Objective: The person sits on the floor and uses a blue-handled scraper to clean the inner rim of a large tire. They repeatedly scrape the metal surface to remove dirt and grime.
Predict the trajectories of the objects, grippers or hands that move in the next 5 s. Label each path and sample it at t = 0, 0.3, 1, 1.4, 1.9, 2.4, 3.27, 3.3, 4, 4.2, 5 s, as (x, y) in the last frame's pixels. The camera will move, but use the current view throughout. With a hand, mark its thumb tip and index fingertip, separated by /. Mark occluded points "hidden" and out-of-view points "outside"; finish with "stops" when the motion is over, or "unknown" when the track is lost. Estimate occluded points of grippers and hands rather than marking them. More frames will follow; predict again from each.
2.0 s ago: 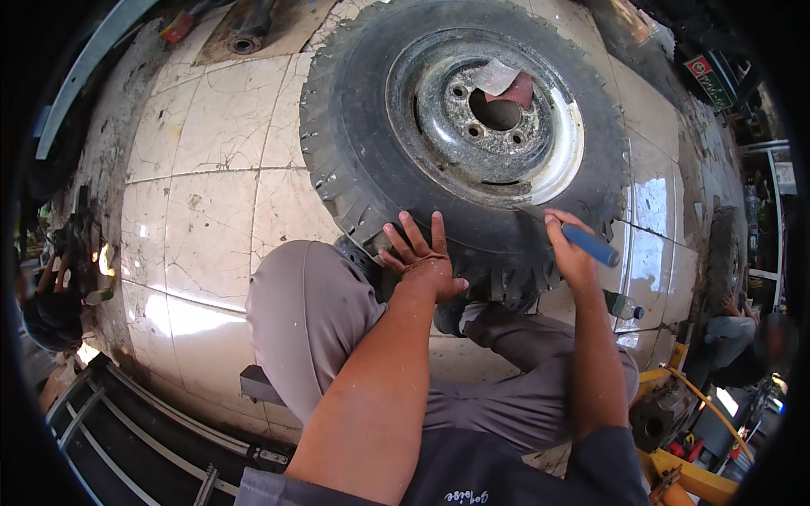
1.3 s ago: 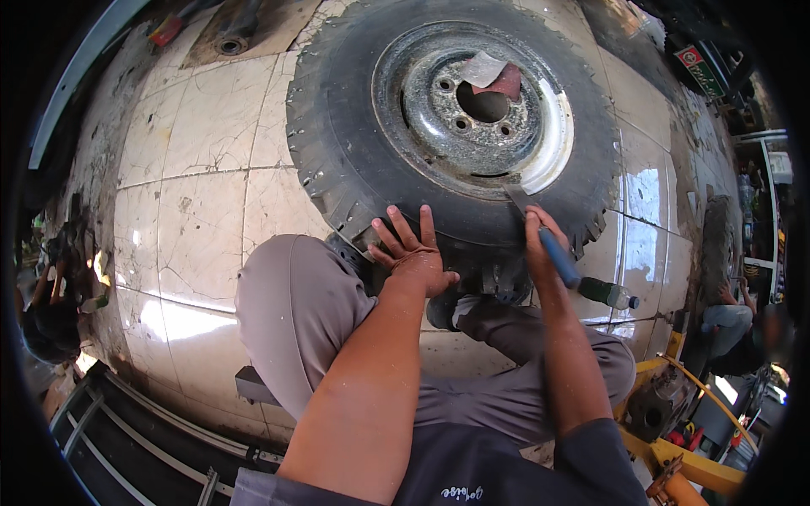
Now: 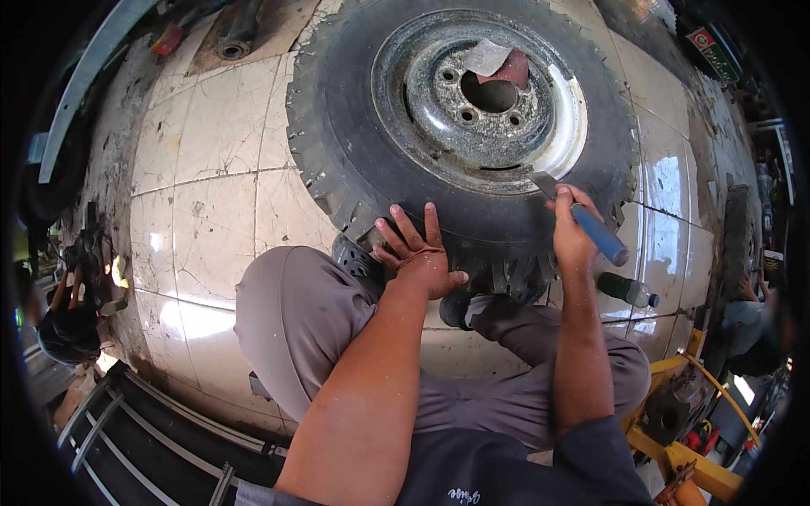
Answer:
blue-handled scraper: (580, 215) (580, 213) (587, 218) (600, 207) (585, 154) (565, 121) (565, 119) (560, 124) (569, 137) (567, 150) (560, 133)
right hand: (558, 191)/(555, 189) (559, 190)/(559, 188) (566, 191)/(562, 190) (581, 188)/(587, 185) (559, 154)/(563, 154) (544, 125)/(554, 131) (542, 126)/(555, 141) (540, 128)/(554, 141) (550, 139)/(554, 149) (552, 148)/(556, 155) (547, 126)/(557, 138)

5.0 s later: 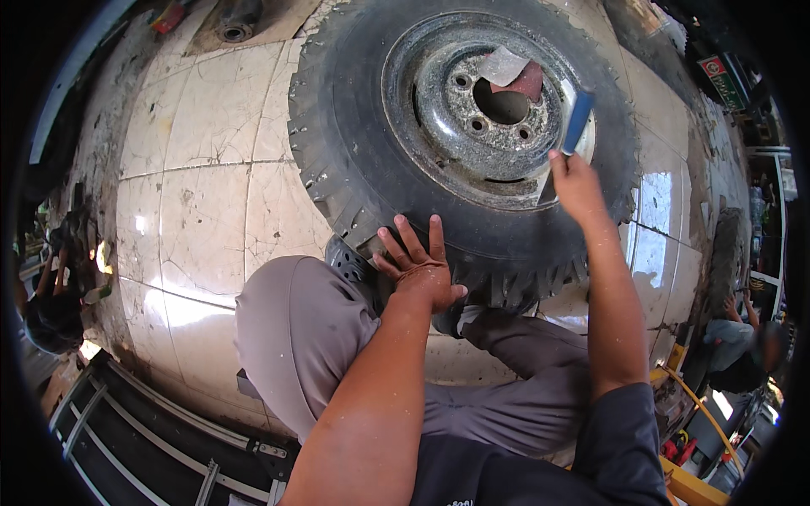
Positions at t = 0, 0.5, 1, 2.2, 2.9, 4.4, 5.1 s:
blue-handled scraper: (566, 151) (593, 154) (598, 194) (594, 224) (585, 229) (603, 231) (592, 221)
right hand: (555, 143)/(561, 155) (565, 156)/(565, 162) (571, 183)/(568, 187) (570, 206)/(566, 203) (568, 206)/(567, 203) (576, 203)/(574, 192) (574, 201)/(569, 192)

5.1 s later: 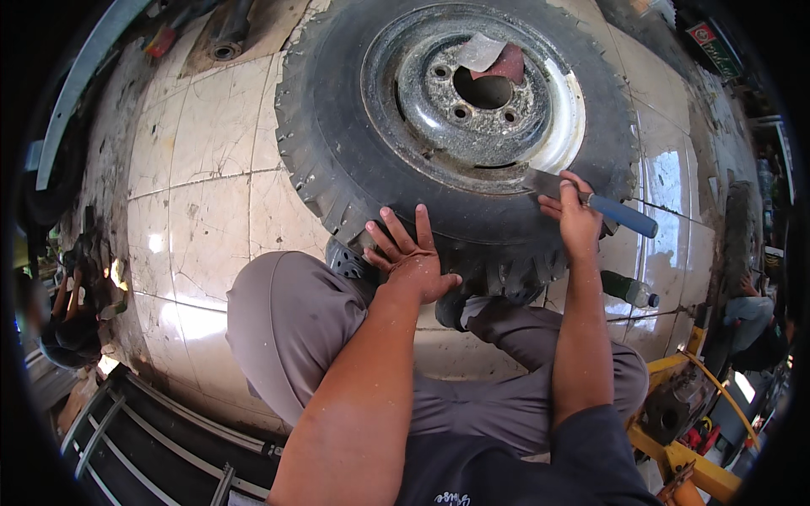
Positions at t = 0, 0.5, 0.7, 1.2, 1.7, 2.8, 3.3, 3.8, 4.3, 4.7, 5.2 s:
blue-handled scraper: (591, 201) (586, 171) (581, 143) (572, 115) (567, 139) (597, 130) (577, 135) (594, 136) (584, 147) (598, 153) (572, 156)
right hand: (570, 181)/(564, 173) (556, 166)/(554, 163) (555, 143)/(559, 145) (550, 122)/(556, 129) (552, 134)/(557, 144) (570, 131)/(573, 139) (561, 132)/(565, 137) (568, 135)/(570, 139) (562, 146)/(568, 146) (569, 148)/(572, 149) (549, 153)/(554, 153)

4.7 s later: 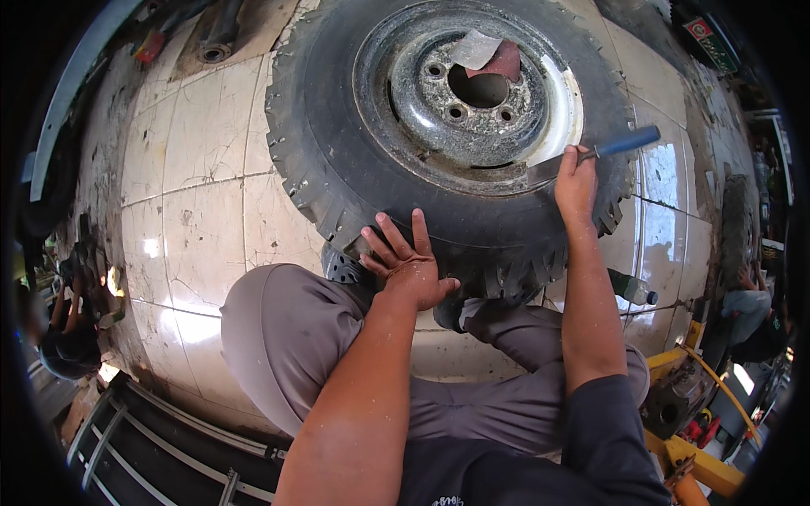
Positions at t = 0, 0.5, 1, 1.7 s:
blue-handled scraper: (594, 152) (567, 156) (596, 176) (594, 176)
right hand: (564, 148)/(568, 148) (545, 153)/(549, 153) (568, 161)/(570, 159) (564, 161)/(562, 159)

